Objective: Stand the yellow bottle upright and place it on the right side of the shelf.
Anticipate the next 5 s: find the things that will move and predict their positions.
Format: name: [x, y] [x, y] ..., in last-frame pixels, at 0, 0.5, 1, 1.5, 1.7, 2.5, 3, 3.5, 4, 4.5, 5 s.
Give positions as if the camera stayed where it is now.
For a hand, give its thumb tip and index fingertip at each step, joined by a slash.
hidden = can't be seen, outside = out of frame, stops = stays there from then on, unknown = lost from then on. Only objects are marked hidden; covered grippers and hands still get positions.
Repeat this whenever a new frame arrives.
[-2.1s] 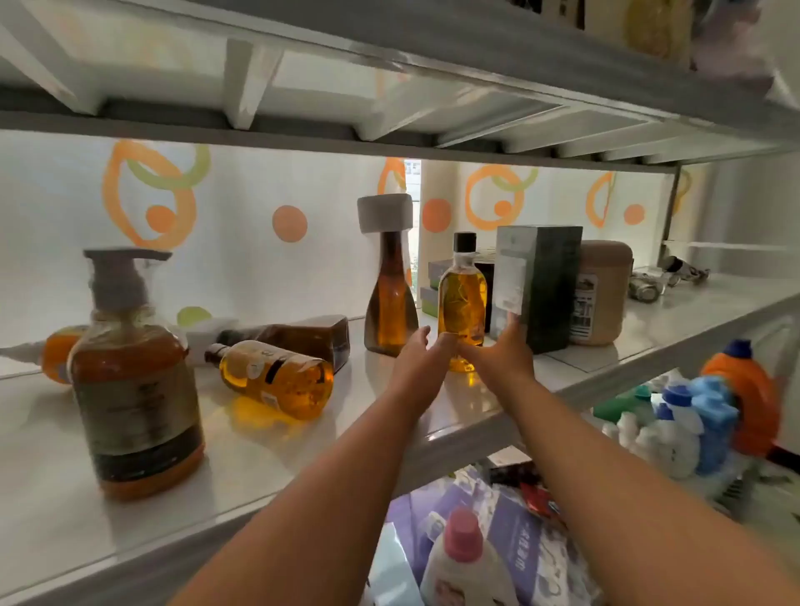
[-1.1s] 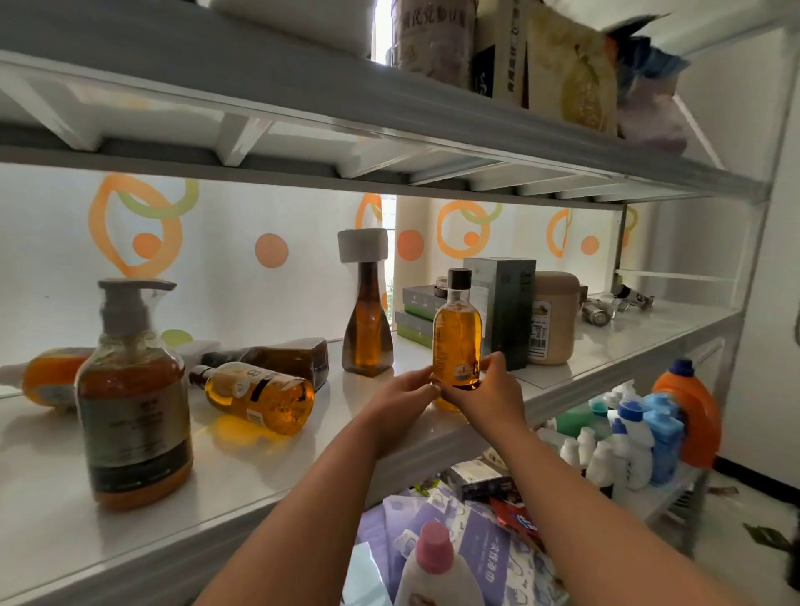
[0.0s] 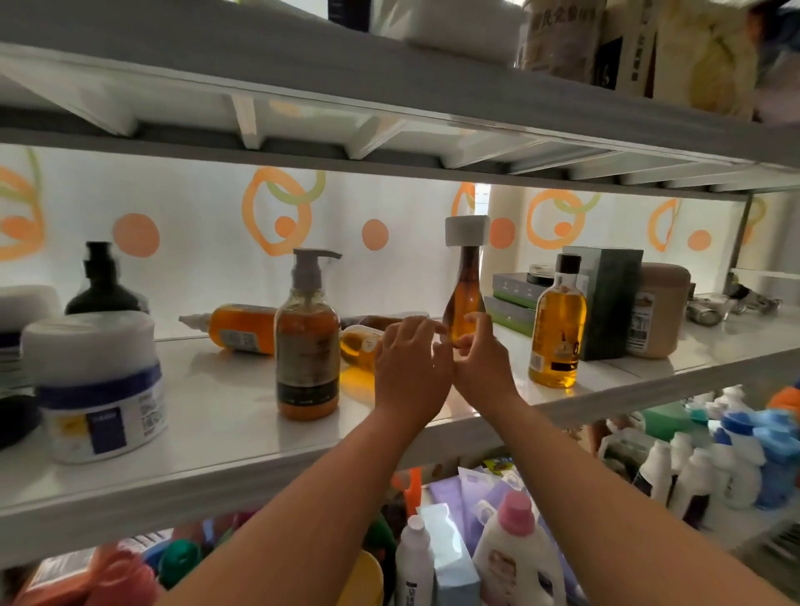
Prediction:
yellow bottle with black cap: [362, 347] [377, 348] [391, 354] [435, 362] [446, 362] [487, 360] [489, 359] [487, 355] [480, 364] stops
left hand: [442, 337]/[444, 329] [393, 358]/[375, 335] [414, 365]/[384, 338] [460, 377]/[422, 343] [474, 378]/[435, 344] [513, 372]/[482, 344] [503, 369]/[479, 339] [483, 355]/[468, 337] [398, 334]/[389, 322] [389, 311]/[375, 314] [385, 320]/[384, 324]
right hand: [432, 342]/[464, 314] [389, 359]/[400, 336] [407, 369]/[416, 347] [434, 386]/[463, 349] [448, 386]/[477, 349] [489, 378]/[516, 345] [486, 376]/[516, 346] [473, 366]/[510, 329] [391, 340]/[402, 317] [379, 335]/[416, 305] [376, 340]/[398, 318]

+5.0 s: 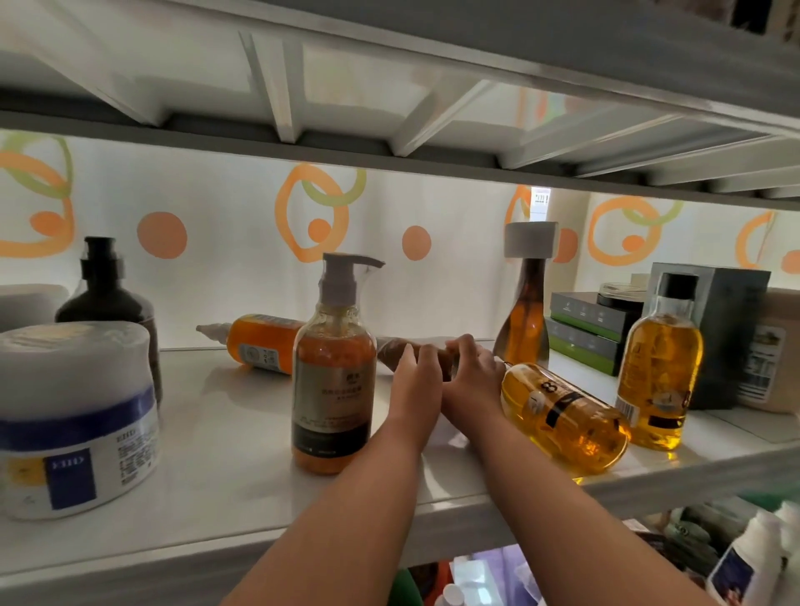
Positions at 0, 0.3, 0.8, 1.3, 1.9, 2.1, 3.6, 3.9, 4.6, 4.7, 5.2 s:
brown tapered bottle with foam-wrapped top: [422, 357] [420, 357] [426, 364] [404, 357] [390, 365] stops
brown tapered bottle with foam-wrapped top: [525, 306] [525, 306] [525, 306] [525, 306] [525, 306] [527, 297] [515, 263] [474, 264] [455, 315] stops
left hand: [433, 346]/[429, 349] [427, 347]/[427, 351] [424, 338]/[426, 343] [414, 335]/[389, 330] [459, 335]/[451, 304] [467, 342]/[463, 315] [446, 347]/[441, 333] [427, 340]/[446, 339] [417, 345]/[401, 327] [419, 349]/[402, 332] [427, 358]/[413, 331]
right hand: [420, 369]/[447, 342] [416, 370]/[442, 348] [407, 374]/[430, 340] [402, 370]/[412, 343] [464, 307]/[481, 288] [501, 298]/[541, 280] [499, 264]/[530, 248] [466, 264]/[489, 250] [462, 318]/[463, 297] stops

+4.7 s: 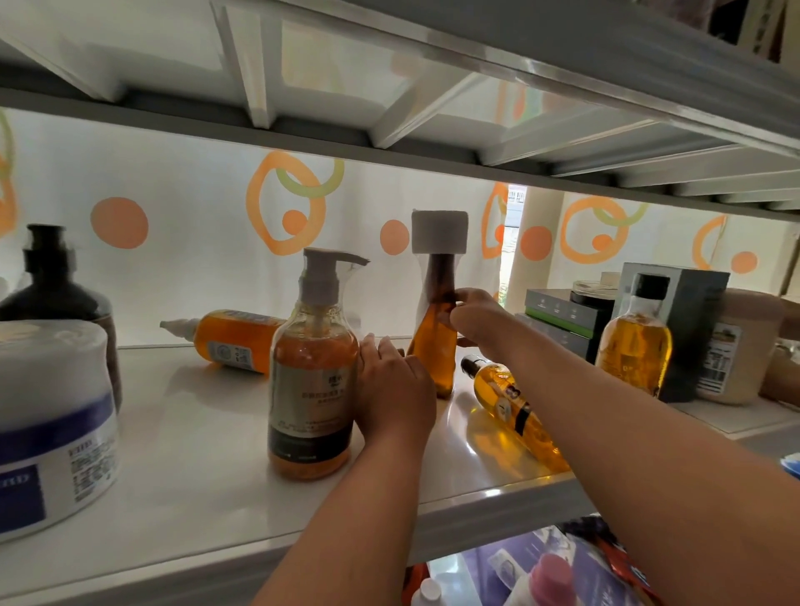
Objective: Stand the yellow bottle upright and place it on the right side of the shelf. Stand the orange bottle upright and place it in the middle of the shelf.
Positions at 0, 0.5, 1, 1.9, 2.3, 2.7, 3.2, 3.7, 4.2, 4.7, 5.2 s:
amber pump bottle: [312, 381] [312, 381] [312, 381] [312, 381] [312, 381] [316, 375] [370, 380] [456, 379] [462, 376] [465, 379] [465, 393]
left hand: [400, 348]/[382, 330] [408, 356]/[394, 329] [428, 372]/[424, 326] [422, 347]/[422, 340] [411, 365]/[413, 372] [310, 383]/[289, 364] [377, 411]/[328, 369] [462, 408]/[418, 367] [449, 410]/[439, 378] [331, 375]/[355, 402] [229, 362]/[252, 376]
right hand: [444, 315]/[441, 293] [438, 315]/[440, 292] [408, 314]/[439, 293] [420, 324]/[453, 301] [406, 353]/[418, 334] [285, 426]/[354, 339] [350, 444]/[396, 364] [438, 445]/[476, 374] [432, 433]/[509, 345] [408, 420]/[474, 355] [281, 385]/[314, 349]

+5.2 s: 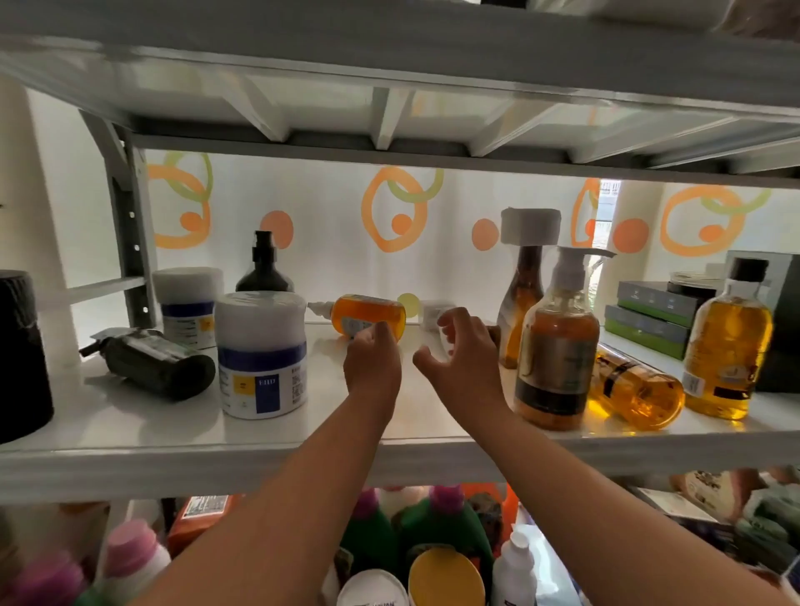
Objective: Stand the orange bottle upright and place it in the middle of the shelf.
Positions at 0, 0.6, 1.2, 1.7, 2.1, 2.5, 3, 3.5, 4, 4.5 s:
orange bottle with white nozzle: [366, 317] [366, 317] [364, 318] [361, 317] [361, 319] [368, 326] [386, 330] [415, 353] [451, 370] [454, 371]
left hand: [376, 324]/[389, 335] [355, 300]/[351, 301] [374, 299]/[382, 310] [357, 299]/[356, 306] [341, 305]/[338, 316] [347, 311]/[345, 321] [387, 314]/[366, 299] [416, 331]/[404, 319] [449, 348]/[438, 333] [466, 346]/[454, 332]
right hand: [414, 340]/[435, 316] [374, 322]/[403, 299] [357, 337]/[393, 295] [359, 334]/[395, 296] [352, 331]/[385, 297] [350, 327]/[384, 314] [372, 338]/[399, 313] [397, 361]/[417, 323] [427, 385]/[467, 343] [433, 385]/[474, 346]

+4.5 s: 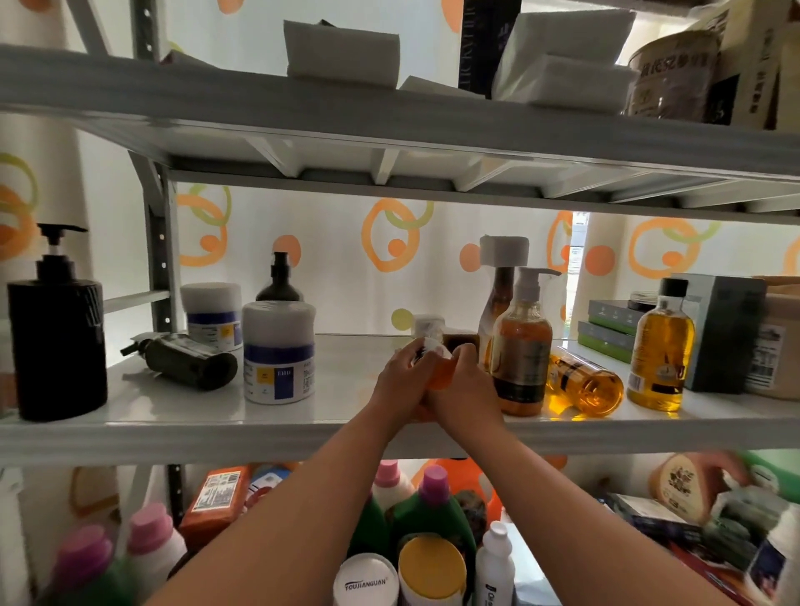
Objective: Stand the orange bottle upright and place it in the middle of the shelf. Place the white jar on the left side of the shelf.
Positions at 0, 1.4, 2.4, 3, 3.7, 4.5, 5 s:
white jar with blue band: [279, 352] [296, 352] [364, 355] [378, 362] stops
dark green pump bottle: [186, 360] [186, 360] [186, 360] [186, 360] [171, 352] [147, 351] [144, 359]
left hand: [444, 343]/[437, 335] [250, 340]/[262, 323] [324, 339]/[341, 331] [214, 321]/[237, 318] [218, 362]/[232, 350] [171, 387]/[188, 363] [170, 378]/[171, 375]
right hand: [419, 376]/[452, 346] [268, 376]/[319, 311] [341, 362]/[390, 300] [246, 346]/[273, 317] [228, 347]/[231, 337] [188, 384]/[178, 367] [191, 389]/[162, 369]

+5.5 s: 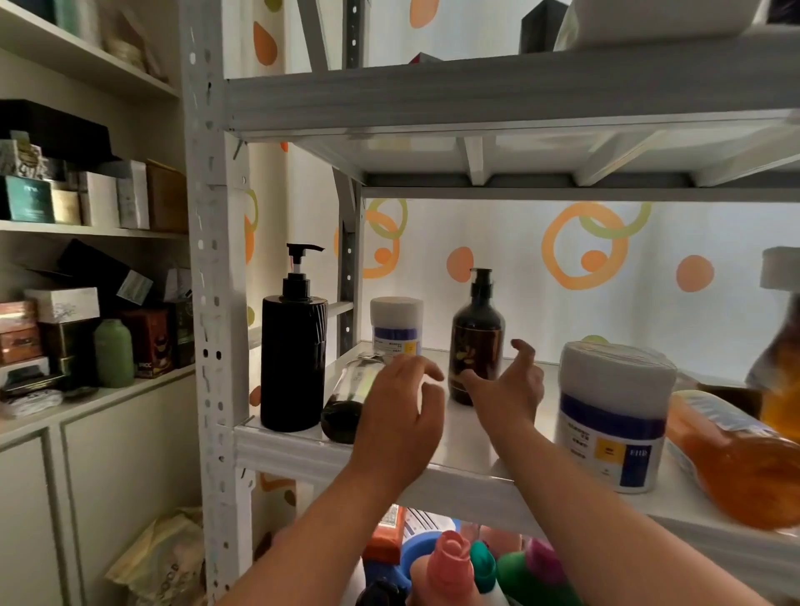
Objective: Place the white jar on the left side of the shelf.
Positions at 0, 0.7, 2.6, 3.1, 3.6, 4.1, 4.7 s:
dark brown pump bottle: [476, 342] [467, 337] [416, 373] stops
white jar with blue band: [396, 329] [396, 329] [396, 329] [396, 329] [419, 331] [446, 334] [480, 370]
left hand: [434, 377]/[444, 374] [462, 353]/[469, 355] unknown
right hand: [465, 369]/[512, 340] [455, 385]/[483, 356] unknown

